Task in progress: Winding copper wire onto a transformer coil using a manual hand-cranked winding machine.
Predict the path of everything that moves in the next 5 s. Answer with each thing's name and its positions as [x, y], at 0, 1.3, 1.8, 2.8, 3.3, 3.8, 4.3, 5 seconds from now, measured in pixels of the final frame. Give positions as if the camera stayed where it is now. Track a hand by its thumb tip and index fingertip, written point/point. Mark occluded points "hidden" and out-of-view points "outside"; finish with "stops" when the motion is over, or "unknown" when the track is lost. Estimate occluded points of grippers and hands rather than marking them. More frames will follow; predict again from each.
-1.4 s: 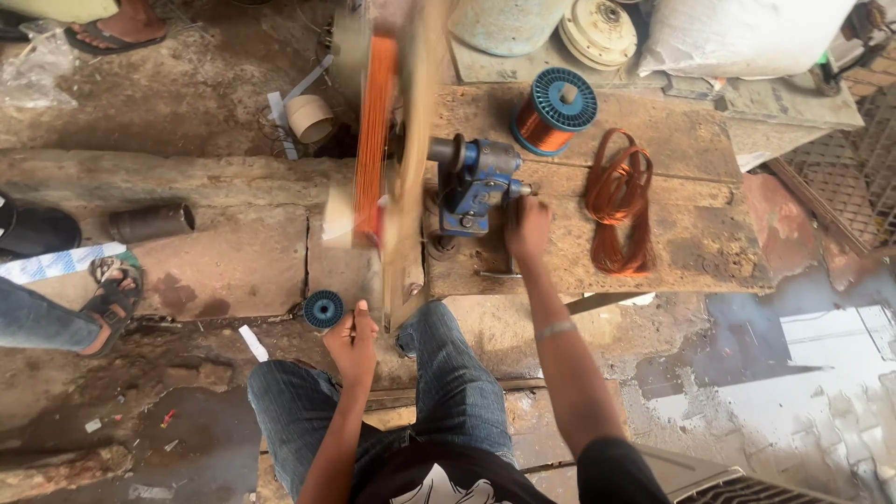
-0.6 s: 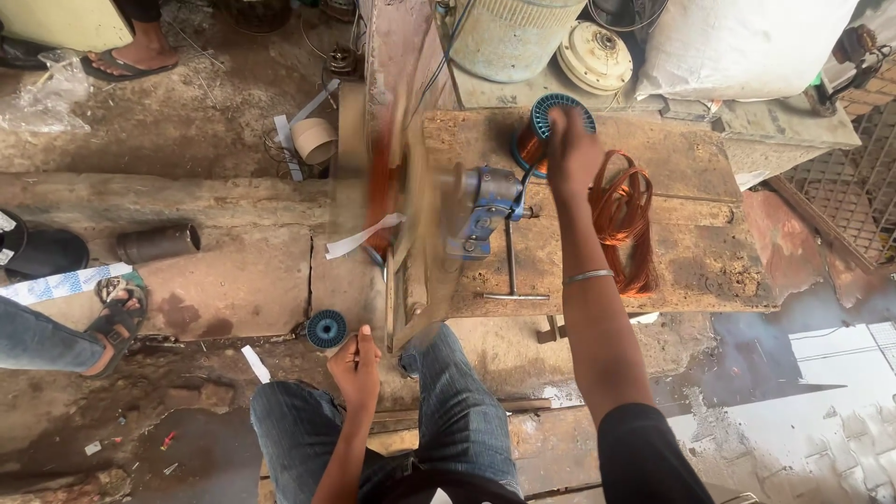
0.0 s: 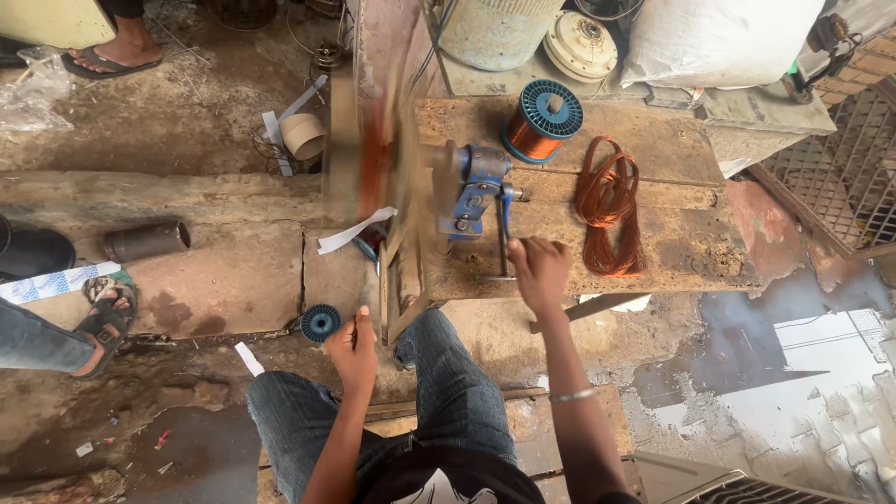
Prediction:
wooden winding frame with red-banded pegs: [403, 161] [408, 158] [420, 149] [435, 116] [438, 60] [439, 49] [426, 120] [411, 201]
blue crank with black handle: [521, 245] [525, 221] [532, 200] stops
left hand: [364, 311]/[370, 343] [369, 275]/[377, 312] [374, 280]/[388, 316] [407, 129]/[404, 122] [359, 102]/[364, 81] [343, 93]/[349, 76] [329, 100]/[348, 74] [335, 124]/[349, 133]
right hand: [515, 235]/[511, 245] [512, 208]/[515, 202] [583, 168]/[611, 149] [348, 188]/[319, 167] [379, 113]/[363, 74] [364, 123]/[331, 64] [371, 97]/[358, 73] [383, 113]/[374, 91]

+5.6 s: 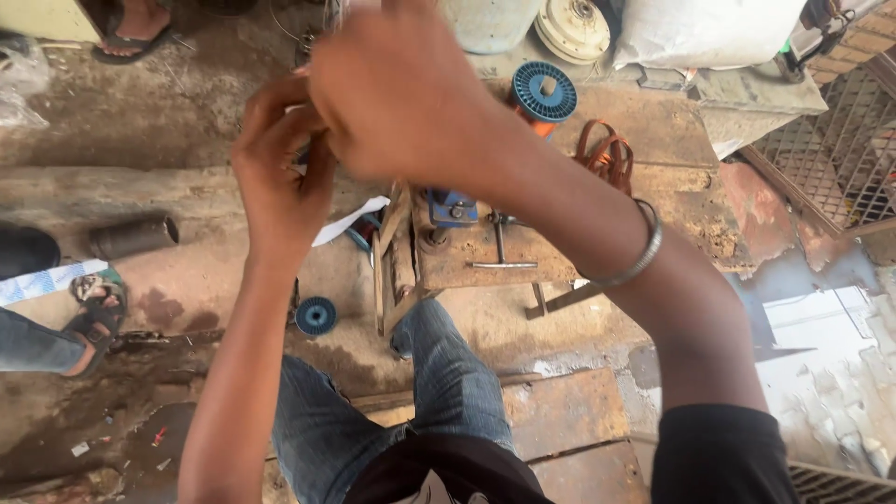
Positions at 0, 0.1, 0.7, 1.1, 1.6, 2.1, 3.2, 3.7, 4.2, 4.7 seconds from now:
wooden winding frame with red-banded pegs: [396, 200] [394, 180] [407, 144] stops
long looped coil of copper wire: [368, 156] [368, 156] [368, 156] [368, 156] [368, 156] [365, 144] [331, 117] [339, 109] [321, 103] [277, 198]
left hand: [330, 117]/[341, 111] [328, 117]/[338, 111] [406, 203]/[408, 220] [341, 102]/[363, 134] [404, 301]/[418, 295] [375, 184]/[372, 185] [301, 17]/[320, 70] [319, 94]/[331, 111] [322, 20]/[335, 64] [211, 181]/[243, 229]
right hand: [374, 113]/[372, 102] [367, 112]/[365, 98] [570, 303]/[573, 301] [486, 313]/[460, 331] [536, 237]/[548, 202] [463, 168]/[464, 170] [328, 161]/[320, 174] [321, 141]/[321, 177] [314, 150]/[315, 176] [421, 201]/[412, 186]

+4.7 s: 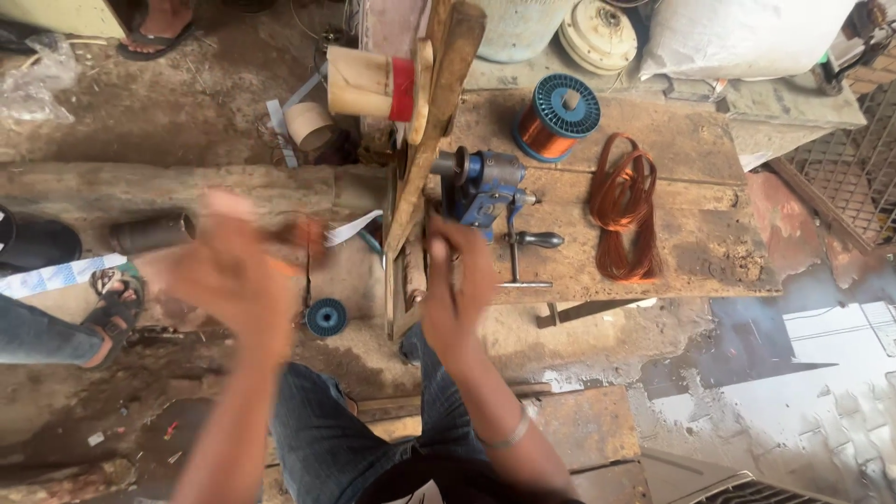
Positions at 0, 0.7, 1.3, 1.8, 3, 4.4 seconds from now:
wooden winding frame with red-banded pegs: [420, 140] [420, 140] [420, 140] [420, 140] [420, 140] [403, 156]
long looped coil of copper wire: [291, 241] [413, 310] [427, 340] [426, 339] [416, 325] [629, 214]
left hand: [224, 216]/[255, 258] [404, 284]/[409, 283] [411, 273]/[406, 270] [389, 263]/[409, 248] [400, 283]/[409, 290] [351, 279]/[369, 292]
right hand: [440, 237]/[432, 222] [400, 305]/[420, 281] [426, 258]/[431, 262] [430, 261]/[420, 249] [432, 290]/[435, 324] [508, 224]/[513, 233]

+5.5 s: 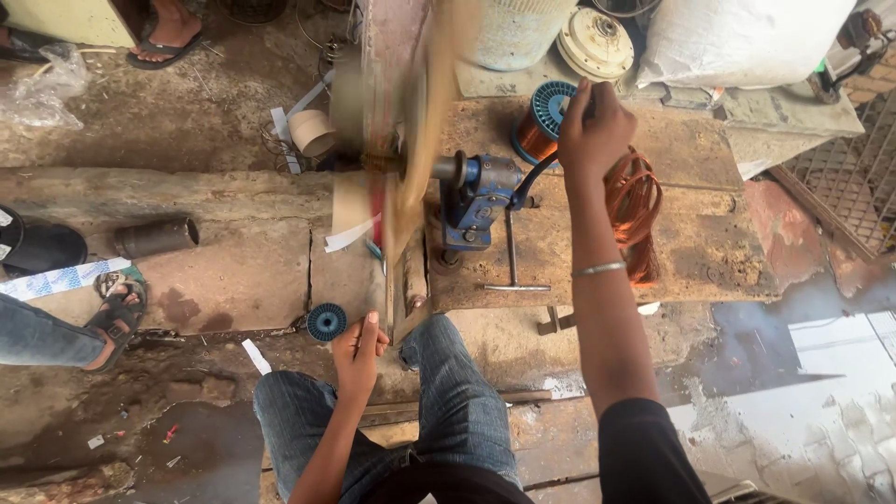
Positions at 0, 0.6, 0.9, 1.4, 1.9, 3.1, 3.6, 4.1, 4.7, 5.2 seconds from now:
wooden winding frame with red-banded pegs: [413, 161] [406, 158] [406, 153] [410, 160] [409, 160] [412, 161] [414, 164] [410, 133] [418, 127] [432, 148]
blue crank with black handle: [567, 140] [530, 204] [535, 254] [577, 178] [529, 191] [538, 159] [528, 240] [550, 242] [546, 242] [575, 225]
thin looped coil of copper wire: hidden [392, 144] [388, 140] [379, 154] [374, 160] [380, 156] [383, 166] [376, 112] [382, 115] [396, 141]
left hand: [373, 318]/[386, 342] [373, 317]/[384, 344] [374, 317]/[383, 345] [372, 320]/[378, 350] [374, 319]/[379, 348] [370, 317]/[374, 349] [368, 301]/[363, 332] [360, 274]/[345, 249] [380, 185]/[367, 159] [369, 254]/[384, 256]
right hand: [589, 82]/[579, 112] [511, 197]/[515, 193] [524, 244]/[521, 240] [602, 123]/[602, 131] [529, 161]/[529, 156] [535, 133]/[534, 132] [524, 249]/[525, 232] [556, 219]/[549, 214] [545, 226]/[544, 215] [406, 200]/[466, 48]

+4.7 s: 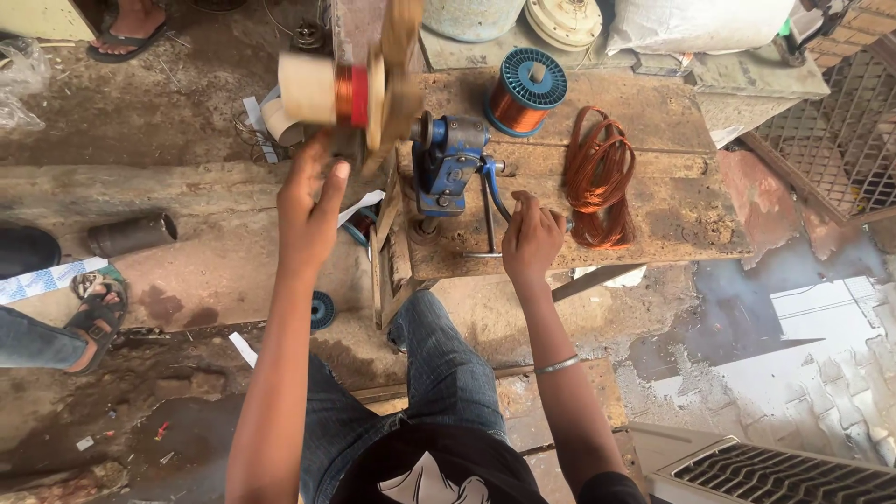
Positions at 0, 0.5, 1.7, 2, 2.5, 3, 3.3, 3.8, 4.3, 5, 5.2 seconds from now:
large blue spool of copper wire: [526, 92] [526, 92] [526, 92] [526, 92] [526, 92] [514, 105] [530, 122] [570, 216] [380, 304] [405, 271] [404, 273]
wooden winding frame with red-banded pegs: [385, 109] [393, 122] [370, 93] [370, 98] [377, 102] stops
thin looped coil of copper wire: [344, 95] [351, 112] [324, 73] [329, 77] [334, 85] stops
left hand: [345, 166]/[332, 141] [340, 239]/[355, 241] [314, 175]/[336, 192] [314, 172]/[334, 194] [332, 251]/[347, 262] [318, 306]/[334, 315] [320, 292]/[337, 302] [398, 297]/[428, 297] [294, 271]/[349, 238] [402, 276]/[394, 239] [397, 254]/[393, 239]
right hand: [517, 203]/[515, 193] [366, 173]/[416, 13] [345, 50]/outside [341, 45]/outside [491, 23]/outside [499, 127]/[518, 87] [527, 111]/[558, 90] [622, 237]/[658, 198] [414, 329]/[426, 237] [436, 311]/[465, 232] [430, 312]/[465, 234]

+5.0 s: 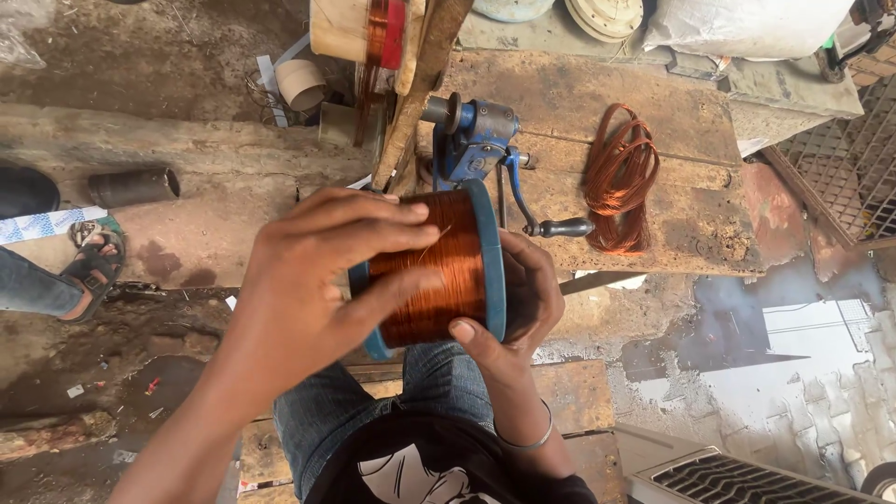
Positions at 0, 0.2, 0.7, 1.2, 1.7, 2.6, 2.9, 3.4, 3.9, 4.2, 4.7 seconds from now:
large blue spool of copper wire: [427, 270] [427, 273] [436, 276] [434, 281] [446, 264] [451, 294] [446, 292] [444, 283] [441, 282] [432, 299] [458, 293]
left hand: [430, 283]/[422, 241] [424, 257]/[421, 240] [431, 270]/[415, 247] [451, 338]/[466, 255] [398, 162]/[423, 177] [428, 265]/[445, 272] [416, 256]/[436, 252] [323, 266]/[323, 258] [225, 328]/[221, 329] [256, 304]/[255, 289] [406, 315]/[403, 309]
right hand: [461, 321]/[495, 235] [454, 321]/[495, 237] [440, 336]/[496, 259] [466, 330]/[501, 252] [485, 290]/[501, 226] [491, 293]/[482, 228] [485, 292]/[469, 236] [522, 279]/[481, 233] [499, 281]/[483, 231] [499, 296]/[477, 239] [529, 303]/[502, 240]

